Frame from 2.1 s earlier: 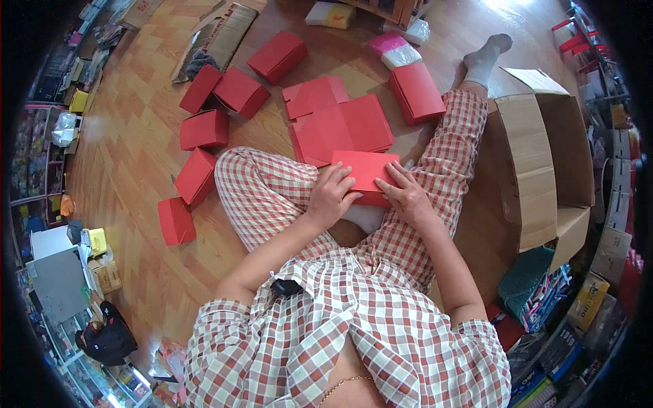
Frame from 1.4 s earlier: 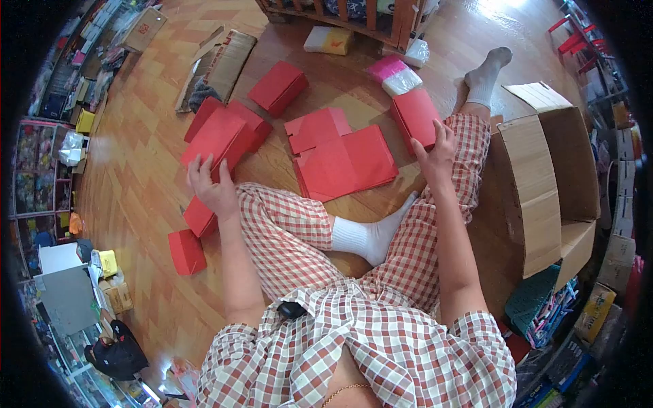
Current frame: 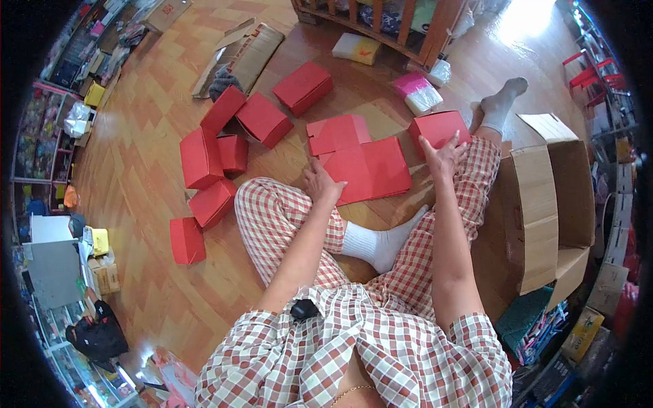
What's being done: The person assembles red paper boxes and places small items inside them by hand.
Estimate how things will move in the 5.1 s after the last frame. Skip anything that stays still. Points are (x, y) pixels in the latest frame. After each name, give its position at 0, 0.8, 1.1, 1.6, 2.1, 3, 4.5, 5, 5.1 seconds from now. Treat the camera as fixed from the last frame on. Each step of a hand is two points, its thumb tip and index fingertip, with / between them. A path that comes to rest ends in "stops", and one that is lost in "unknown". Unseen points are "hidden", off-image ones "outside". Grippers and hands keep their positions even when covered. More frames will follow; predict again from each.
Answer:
red paper box: (440, 132) (438, 137) (440, 130) (257, 80) (306, 51) stops
red paper box: (362, 168) (367, 172) (370, 169) (357, 156) (350, 218) (365, 202) (397, 204) (393, 211) (391, 210)
left hand: (342, 184)/(310, 158) (349, 188)/(331, 171) (349, 184)/(336, 174) (341, 174)/(333, 169) (323, 202)/(311, 172) (306, 194)/(321, 180) (378, 218)/(349, 171) (378, 227)/(352, 185) (374, 224)/(349, 184)
right hand: (421, 139)/(460, 130) (420, 118)/(458, 117) (426, 114)/(465, 112) (352, 111)/(368, 82) (361, 210)/(363, 191) (405, 208)/(400, 187) (433, 216)/(430, 169) (418, 210)/(426, 175) (417, 208)/(424, 174)

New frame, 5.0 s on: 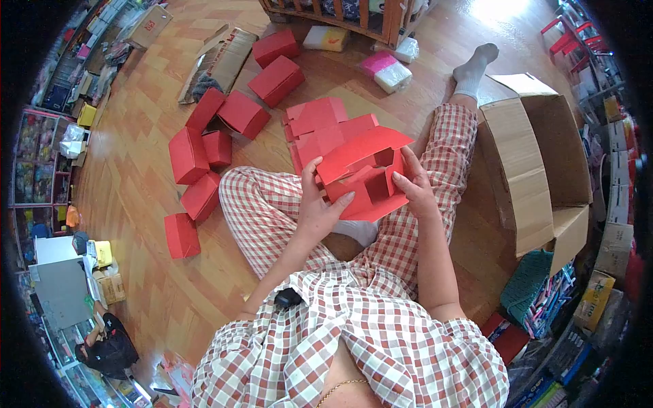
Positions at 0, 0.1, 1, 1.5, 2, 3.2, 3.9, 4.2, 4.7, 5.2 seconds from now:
red paper box: (362, 175) (361, 175) (357, 171) (370, 174) (376, 183) (365, 182) (363, 183) (355, 166) (339, 167) (357, 180)
left hand: (353, 196)/(323, 157) (350, 193)/(321, 158) (346, 178)/(326, 143) (348, 188)/(348, 170) (346, 204)/(346, 189) (360, 181)/(338, 161) (364, 199)/(333, 157) (358, 182)/(316, 144) (343, 176)/(318, 151) (358, 187)/(322, 153)
right hand: (392, 175)/(399, 142) (390, 173)/(396, 142) (390, 168)/(391, 156) (393, 174)/(402, 145) (391, 180)/(399, 148) (388, 180)/(395, 158) (396, 165)/(406, 162) (364, 208)/(371, 182) (366, 230)/(360, 219) (393, 187)/(409, 158)

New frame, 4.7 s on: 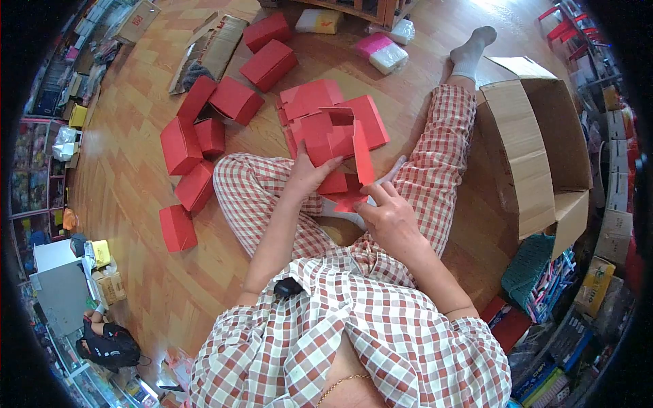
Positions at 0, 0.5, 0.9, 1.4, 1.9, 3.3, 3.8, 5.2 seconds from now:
red paper box: (337, 151) (355, 164) (357, 167) (354, 173) (361, 169) (358, 171) (353, 172) (350, 154)
left hand: (341, 160)/(314, 136) (356, 172)/(318, 137) (354, 173)/(319, 139) (345, 148)/(325, 137) (348, 142)/(328, 136) (337, 149)/(323, 141) (345, 154)/(321, 140) (353, 164)/(314, 123)
right hand: (366, 216)/(360, 205) (394, 170)/(411, 139) (386, 177)/(379, 156) (367, 197)/(365, 169) (388, 204)/(392, 173) (388, 191)/(391, 181) (373, 186)/(384, 163) (384, 166)/(379, 154)

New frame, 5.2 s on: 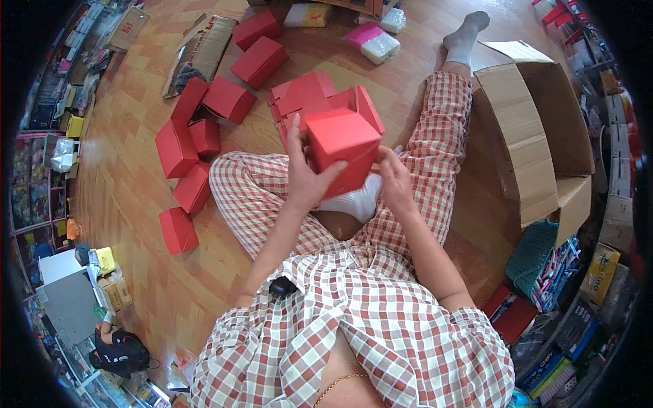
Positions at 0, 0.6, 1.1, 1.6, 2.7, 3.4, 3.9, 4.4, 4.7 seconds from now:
red paper box: (342, 148) (385, 118) (379, 109) (385, 109) (374, 126) (348, 134) (344, 141) (343, 145) (341, 148)
pink and white packet: (372, 43) (372, 43) (372, 43) (372, 43) (354, 116) (350, 149) (354, 157) (351, 152) (339, 155)
left hand: (345, 158)/(302, 118) (373, 201)/(387, 176) (453, 331)/(524, 304) (373, 20)/(384, 9) (355, 156)/(331, 89) (333, 169)/(355, 127) (332, 172)/(352, 136) (343, 179)/(361, 162) (351, 179)/(360, 166)
right hand: (378, 159)/(373, 147) (424, 119)/(419, 114) (420, 109)/(413, 105) (427, 108)/(418, 103) (385, 111)/(376, 112) (370, 125)/(364, 122) (373, 144)/(360, 128) (368, 137)/(363, 131) (368, 139)/(362, 131)

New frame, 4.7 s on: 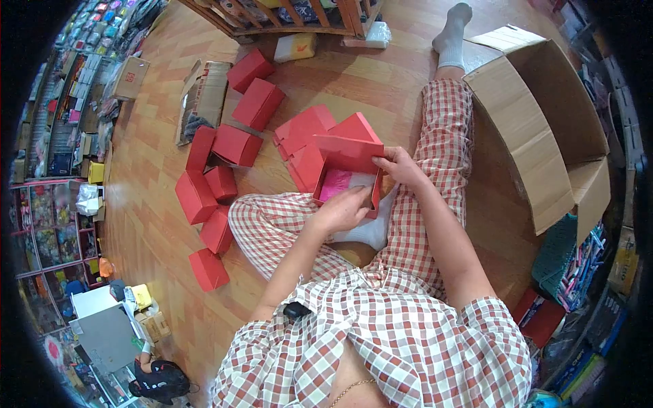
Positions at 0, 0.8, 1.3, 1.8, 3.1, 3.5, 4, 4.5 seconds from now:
red paper box: (348, 178) (350, 185) (358, 185) stops
left hand: (361, 208)/(368, 193) (327, 182)/(328, 170) (330, 185)/(329, 161) (325, 173)/(329, 162) (321, 187)/(322, 179) (317, 199)/(321, 187) (315, 206)/(319, 191) (321, 209)/(321, 196)
right hand: (373, 164)/(366, 157) (368, 206)/(356, 171) (366, 203)/(359, 177) (371, 195)/(364, 175) (374, 197)/(361, 180) (372, 199)/(360, 184) (371, 209)/(358, 188) (369, 208)/(360, 188)

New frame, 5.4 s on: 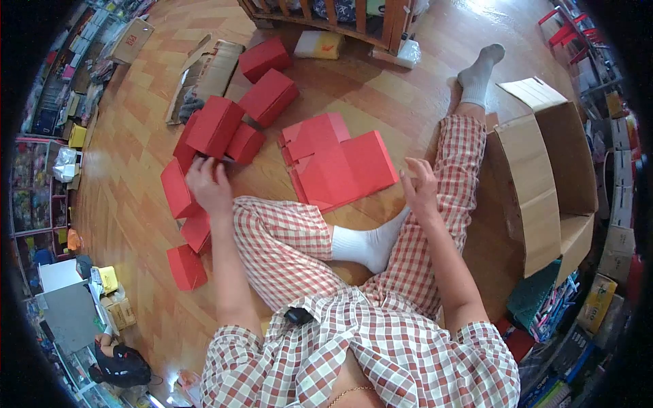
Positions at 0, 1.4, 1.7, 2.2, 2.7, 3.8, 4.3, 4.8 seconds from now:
orange and white packet: (402, 54) (396, 129) (396, 131) (400, 131) (401, 135) (408, 128) stops
yellow and white packet: (265, 331) (265, 331) (265, 331) (265, 331) (245, 288) (284, 175) stops
flat red paper box: (342, 168) (342, 168) (342, 168) (342, 168) (342, 168) (344, 169) (361, 172) (382, 212)
left hand: (223, 165)/(216, 160) (312, 185)/(301, 174) (317, 196)/(303, 183) (252, 354)/(260, 355) (256, 292)/(253, 291) (307, 180)/(286, 169) (331, 231)/(296, 197) (340, 247)/(343, 233)
right hand: (403, 173)/(407, 160) (394, 152)/(410, 129) (386, 167)/(396, 147) (389, 166)/(396, 155) (389, 169)/(396, 154) (397, 176)/(400, 178) (428, 192)/(421, 191) (448, 174)/(454, 157)

